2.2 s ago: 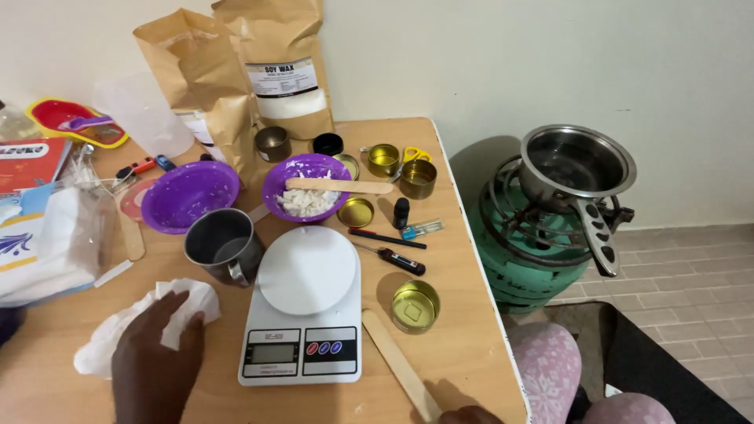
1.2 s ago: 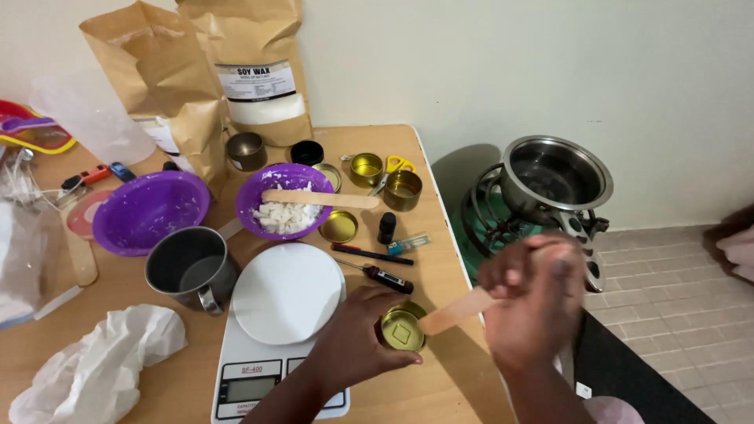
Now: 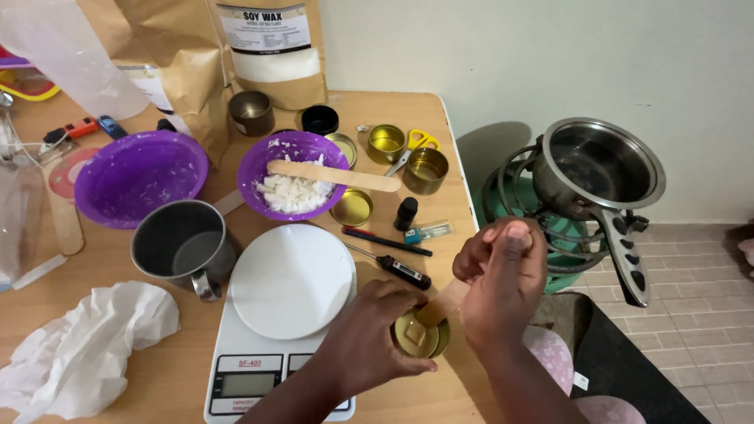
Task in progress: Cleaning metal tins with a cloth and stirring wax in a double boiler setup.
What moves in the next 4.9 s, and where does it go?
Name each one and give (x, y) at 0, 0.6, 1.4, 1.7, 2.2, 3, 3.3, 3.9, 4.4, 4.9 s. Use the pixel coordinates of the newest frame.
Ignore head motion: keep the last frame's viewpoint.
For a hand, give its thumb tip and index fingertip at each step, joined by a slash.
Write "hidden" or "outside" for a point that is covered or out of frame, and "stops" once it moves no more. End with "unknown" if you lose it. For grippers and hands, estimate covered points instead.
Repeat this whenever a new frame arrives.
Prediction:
wooden craft stick: (458, 289) (457, 279) (450, 278) (449, 277) (448, 274) (446, 272) (443, 273) (441, 272) (462, 275) (460, 278)
right hand: (520, 229)/(492, 246) (518, 212)/(491, 231) (507, 207)/(482, 230) (504, 206)/(480, 228) (499, 202)/(478, 226) (493, 198)/(473, 225) (489, 199)/(466, 224) (485, 196)/(464, 223) (523, 213)/(494, 235) (504, 208)/(478, 231)

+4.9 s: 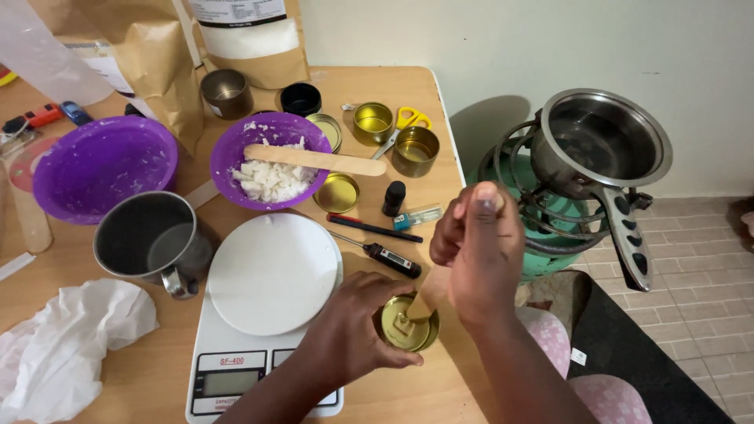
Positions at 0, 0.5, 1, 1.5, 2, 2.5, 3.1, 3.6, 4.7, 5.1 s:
wooden craft stick: (443, 272) (435, 270) (437, 280) (447, 275) (427, 269) (423, 269) (425, 270) (461, 275) (417, 267) (414, 267)
left hand: (421, 370)/(414, 285) (421, 370)/(415, 286) (419, 377)/(413, 291) (420, 374)/(412, 294) (419, 375)/(410, 296) (422, 375)/(412, 304) (423, 374)/(407, 305) (420, 375)/(415, 291) (422, 373)/(381, 320) (422, 374)/(395, 319)
right hand: (491, 193)/(464, 220) (477, 183)/(455, 214) (495, 205)/(474, 230) (506, 206)/(477, 232) (473, 187)/(450, 216) (460, 183)/(439, 214) (466, 182)/(444, 212) (542, 206)/(506, 232) (451, 182)/(431, 216) (444, 184)/(425, 216)

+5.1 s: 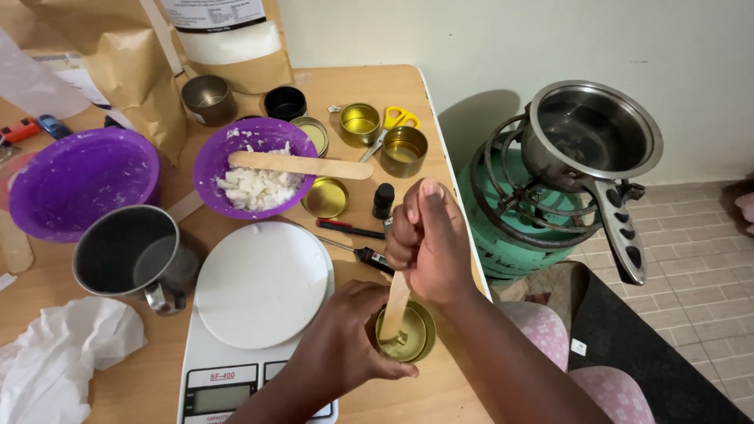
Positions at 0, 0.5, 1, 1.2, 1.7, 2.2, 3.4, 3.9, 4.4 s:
wooden craft stick: (403, 276) (443, 281) (429, 287) (428, 286) (465, 285) (484, 299) (506, 325) (503, 327) (517, 343)
white cloth: (59, 356) (59, 356) (59, 356) (59, 356) (59, 356) (59, 356) (59, 356) (44, 345) (148, 272)
left hand: (417, 383)/(387, 327) (416, 385)/(405, 302) (416, 386)/(405, 306) (416, 387)/(404, 307) (416, 375)/(405, 292) (420, 380)/(401, 275) (326, 372)/(367, 314) (76, 366)/(77, 389) (69, 321)/(81, 338)
right hand: (430, 189)/(412, 223) (506, 219)/(473, 244) (477, 206)/(454, 237) (470, 201)/(451, 234) (558, 228)/(515, 251) (561, 256)/(543, 286) (615, 332)/(577, 331) (609, 328)/(577, 329) (612, 346)/(581, 344)

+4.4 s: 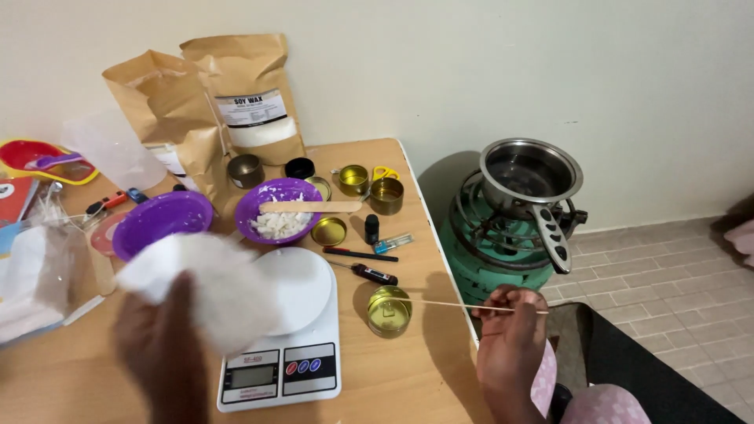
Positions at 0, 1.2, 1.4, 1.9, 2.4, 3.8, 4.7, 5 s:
wooden craft stick: (467, 305) (421, 300) (434, 300) (441, 297) (419, 285) (379, 300) (383, 258) (384, 247)
white cloth: (203, 286) (364, 283) (359, 276) (328, 277) (366, 281) (351, 277) (403, 308) (404, 311)
left hand: (180, 277)/(183, 291) (355, 299)/(364, 291) (351, 290)/(358, 281) (301, 247)/(301, 247) (314, 252)/(336, 241) (324, 259)/(322, 250) (355, 273)/(370, 267) (386, 291)/(382, 277)
right hand: (528, 295)/(510, 300) (462, 296)/(443, 300) (488, 295)/(465, 300) (503, 296)/(486, 298) (478, 301)/(467, 297) (432, 344)/(419, 325) (432, 308)/(418, 288) (405, 309)/(407, 299)

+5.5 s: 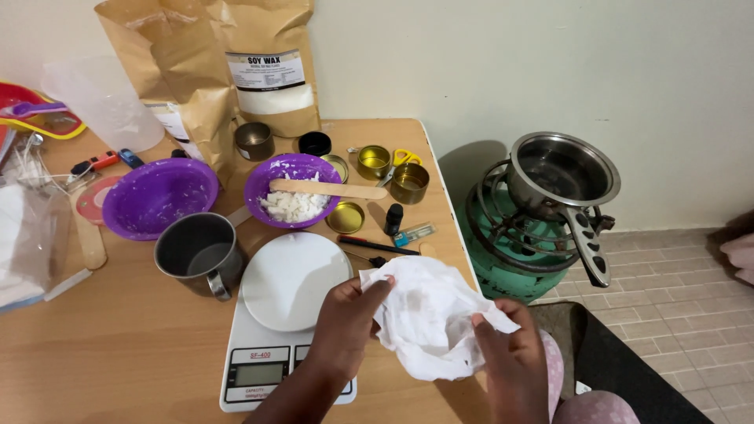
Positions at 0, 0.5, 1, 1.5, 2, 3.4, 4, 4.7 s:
white cloth: (434, 318) (413, 313) (419, 326) (422, 341) (408, 292) (404, 275) (398, 335) (507, 293)
left hand: (391, 279)/(388, 294) (406, 288)/(399, 301) (398, 281)/(383, 298) (415, 297)/(406, 304) (372, 264)/(379, 257) (389, 306)/(405, 292) (428, 390)/(410, 272) (414, 345)/(411, 283)
right hand: (478, 319)/(483, 304) (429, 345)/(417, 296) (453, 342)/(452, 304) (444, 331)/(439, 314) (429, 403)/(427, 385) (419, 325)/(401, 287) (403, 333)/(404, 323) (515, 308)/(521, 283)

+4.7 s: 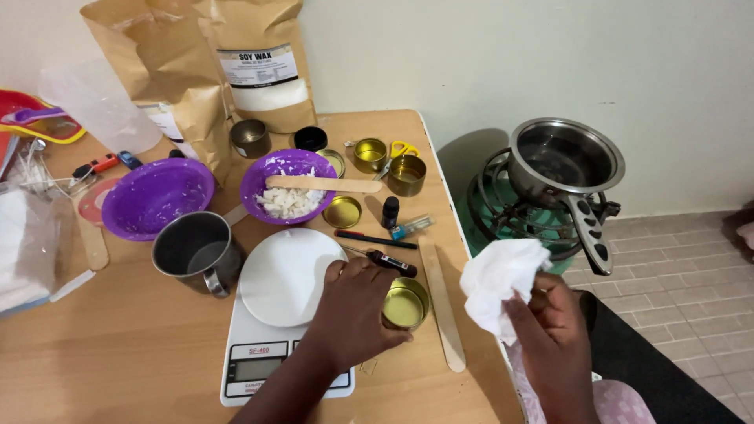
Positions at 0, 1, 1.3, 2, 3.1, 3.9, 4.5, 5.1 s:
white cloth: (502, 284) (426, 294) (420, 294) (414, 298) (406, 329) (412, 330) (428, 325) (430, 309)
left hand: (409, 338)/(405, 276) (412, 322)/(413, 274) (402, 322)/(414, 276) (411, 320)/(411, 272) (410, 339)/(408, 275) (422, 332)/(407, 275) (426, 332)/(414, 279) (407, 323)/(399, 266)
right hand: (510, 299)/(516, 273) (425, 314)/(414, 303) (415, 338)/(401, 330) (413, 366)/(406, 308) (426, 379)/(405, 295) (413, 351)/(407, 335) (431, 362)/(415, 299) (446, 324)/(434, 302)

